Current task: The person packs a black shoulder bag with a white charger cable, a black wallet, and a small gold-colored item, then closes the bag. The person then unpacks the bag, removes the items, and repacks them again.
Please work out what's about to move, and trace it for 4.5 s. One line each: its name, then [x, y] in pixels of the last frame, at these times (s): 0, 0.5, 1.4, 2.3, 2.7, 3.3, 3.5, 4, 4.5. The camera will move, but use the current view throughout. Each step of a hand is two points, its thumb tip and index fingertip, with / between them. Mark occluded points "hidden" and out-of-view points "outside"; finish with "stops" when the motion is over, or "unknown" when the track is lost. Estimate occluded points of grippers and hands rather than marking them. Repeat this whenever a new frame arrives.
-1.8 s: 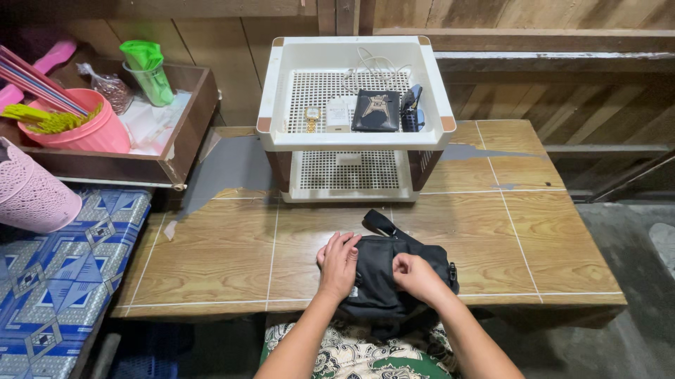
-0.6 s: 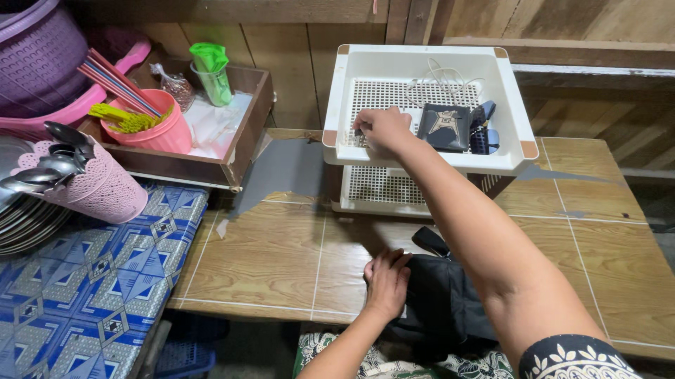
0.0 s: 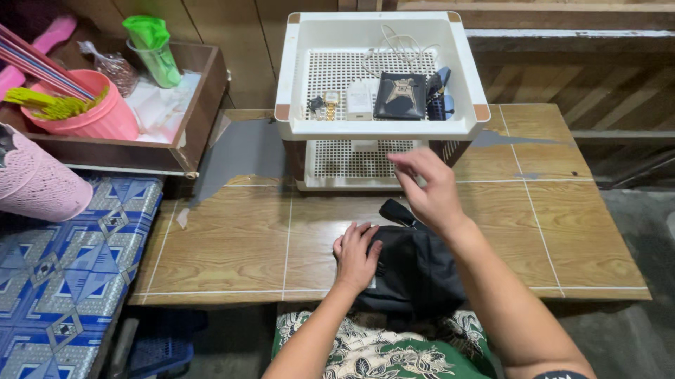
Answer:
black shoulder bag: [406, 268] [413, 268] [411, 269] [415, 274] [415, 274] [401, 281] stops
left hand: [380, 244]/[375, 227] [418, 310]/[421, 293] [414, 301]/[416, 295] [390, 289]/[389, 262] [386, 285]/[392, 265] [382, 290]/[385, 265] [385, 286]/[387, 263] [382, 282]/[387, 263] [379, 278]/[387, 260]
right hand: [401, 176]/[395, 161] [431, 304]/[430, 286] [428, 282]/[426, 279] [472, 279]/[480, 250] [478, 282]/[482, 249] [401, 280]/[402, 260] [401, 283]/[402, 263] [404, 282]/[405, 262] [406, 282]/[407, 260]

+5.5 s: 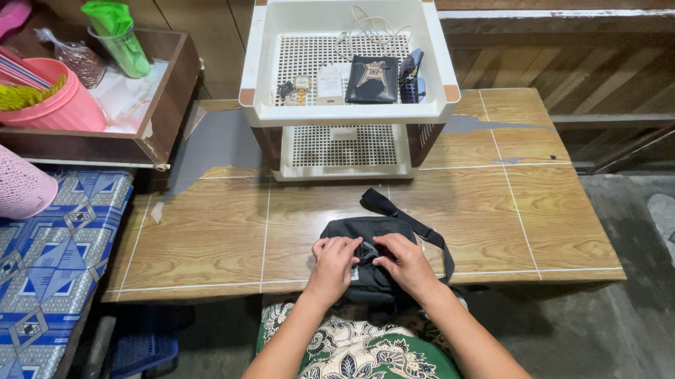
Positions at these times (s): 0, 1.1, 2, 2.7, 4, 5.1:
black shoulder bag: [368, 259] [376, 243] [359, 241] [363, 255] [360, 252] [350, 257]
left hand: [356, 261]/[360, 241] [349, 242]/[352, 224] [360, 215]/[353, 185] [364, 242]/[351, 205] [357, 193]/[356, 188] [354, 226]/[341, 193]
right hand: [375, 262]/[376, 239] [389, 241]/[390, 221] [381, 241]/[379, 230] [371, 205]/[360, 201] [364, 208]/[368, 206] [359, 316]/[358, 287]

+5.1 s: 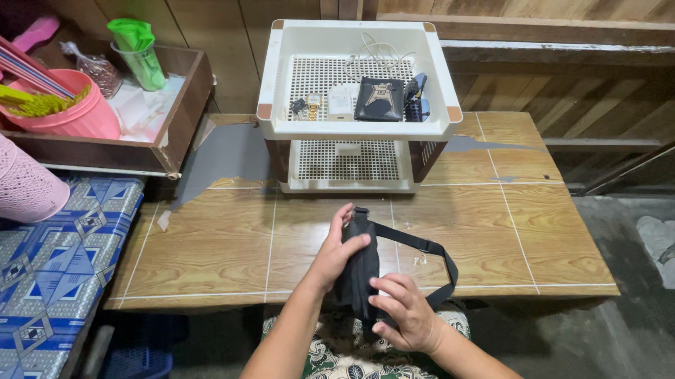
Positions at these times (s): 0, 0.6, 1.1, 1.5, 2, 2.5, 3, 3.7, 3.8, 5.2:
black shoulder bag: [361, 267] [373, 259] [369, 259] [369, 253] [370, 253] [366, 257] [365, 263] [370, 255] [369, 256] [377, 265]
white charger plug: [340, 102] [340, 102] [340, 102] [334, 91] [334, 88] hidden hidden hidden hidden hidden
left hand: [365, 238]/[352, 205] [332, 254]/[358, 224] [337, 247]/[359, 220] [337, 248]/[358, 220] [338, 246]/[359, 217] [339, 249]/[359, 219] [340, 251]/[361, 219] [340, 247]/[357, 217] [339, 248]/[356, 217] [354, 260]/[364, 227]
right hand: [370, 327]/[370, 297] [396, 281]/[401, 264] [379, 165]/[378, 161] [322, 99]/[357, 93] [329, 97]/[348, 78] [370, 267]/[364, 264] [362, 257]/[354, 255] [305, 105]/[326, 95] [307, 108]/[322, 94] [355, 262]/[346, 249]

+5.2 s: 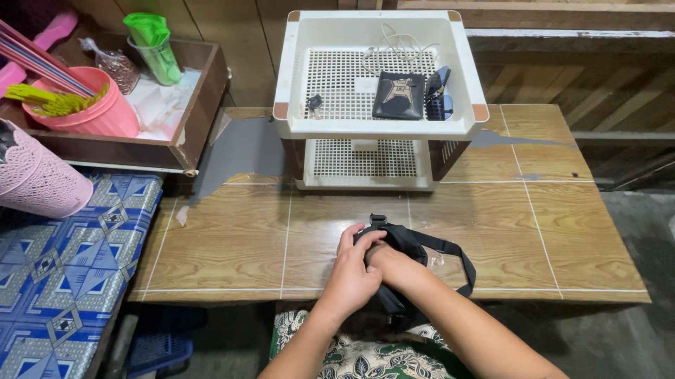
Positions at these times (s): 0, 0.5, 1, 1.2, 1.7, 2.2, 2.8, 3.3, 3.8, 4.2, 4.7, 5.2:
black wallet with tower print: [400, 96] [400, 96] [389, 95] [385, 84] [407, 271] [383, 252] [381, 262] [382, 261] [382, 261] [382, 261] hidden hidden
dark sunglasses: [439, 94] [439, 94] [439, 94] [439, 94] [439, 94] [439, 94] [439, 94] [439, 94] [421, 97] [440, 131] hidden hidden
right hand: [369, 266]/[360, 253] [397, 145]/[399, 146] [377, 112]/[421, 83] [386, 89]/[398, 77] [416, 268]/[417, 235] [379, 284]/[385, 269] [398, 274]/[395, 260] [436, 112]/[459, 99] [432, 106]/[436, 101] [451, 138]/[467, 134] [393, 267]/[400, 256] [401, 276]/[396, 275]

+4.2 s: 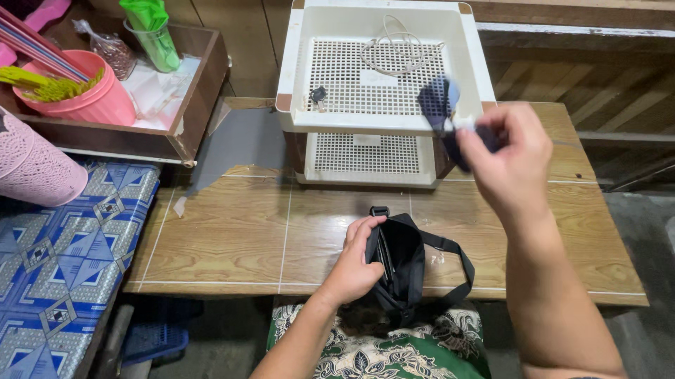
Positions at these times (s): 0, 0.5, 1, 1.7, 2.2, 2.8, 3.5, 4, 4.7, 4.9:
black shoulder bag: [395, 265] [391, 269] [396, 274] [399, 260] [397, 262] [404, 265] [400, 274] [405, 281] stops
white charging cable: [397, 51] [397, 51] [397, 51] [397, 51] [410, 31] [478, 253] [421, 272] [418, 269] stops
left hand: [375, 267]/[384, 219] [375, 269]/[384, 221] [374, 269]/[385, 220] [379, 262]/[383, 216] [379, 260]/[383, 216] [396, 266]/[389, 220] [385, 266]/[388, 219] stops
right hand: [465, 132]/[483, 129] [395, 261]/[403, 250] [403, 271]/[398, 270] [409, 88]/[400, 46] [419, 47]/[420, 47] [454, 221]/[450, 226] [394, 268]/[397, 230] [384, 255]/[393, 247] [413, 263]/[405, 244] [414, 256]/[413, 256]

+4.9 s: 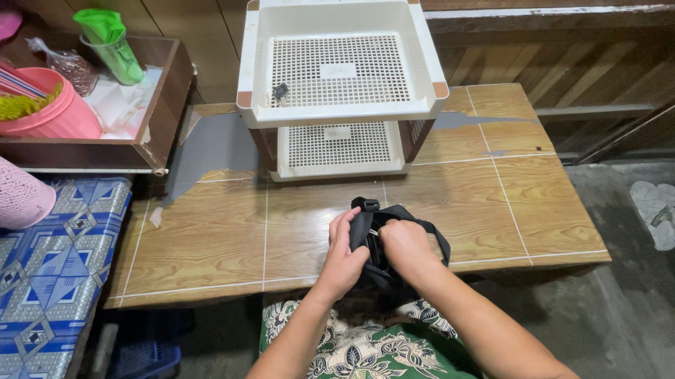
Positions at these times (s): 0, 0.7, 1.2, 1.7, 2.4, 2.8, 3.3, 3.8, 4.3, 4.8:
black shoulder bag: [380, 259] [380, 254] [371, 247] [374, 240] [360, 250] [355, 244] [356, 244] [356, 245] [355, 246] [360, 242]
white charging cable: [374, 234] [371, 258] [371, 258] [371, 258] [371, 258] [371, 258] [371, 258] [371, 258] hidden hidden
left hand: [361, 251]/[357, 210] [370, 239]/[349, 211] [359, 239]/[342, 212] [349, 234]/[345, 207] [352, 276]/[339, 229] [379, 296]/[346, 253] [381, 301]/[349, 276] [375, 308]/[371, 304] [376, 307]/[370, 307] [379, 254]/[351, 258]
right hand: [390, 237]/[389, 238] [400, 271]/[399, 235] [387, 253]/[374, 236] [407, 221]/[393, 195] [381, 275]/[368, 247] [384, 299]/[373, 286] [380, 299]/[375, 290] [376, 288]/[377, 286] [363, 221]/[366, 216] [364, 202]/[364, 197]

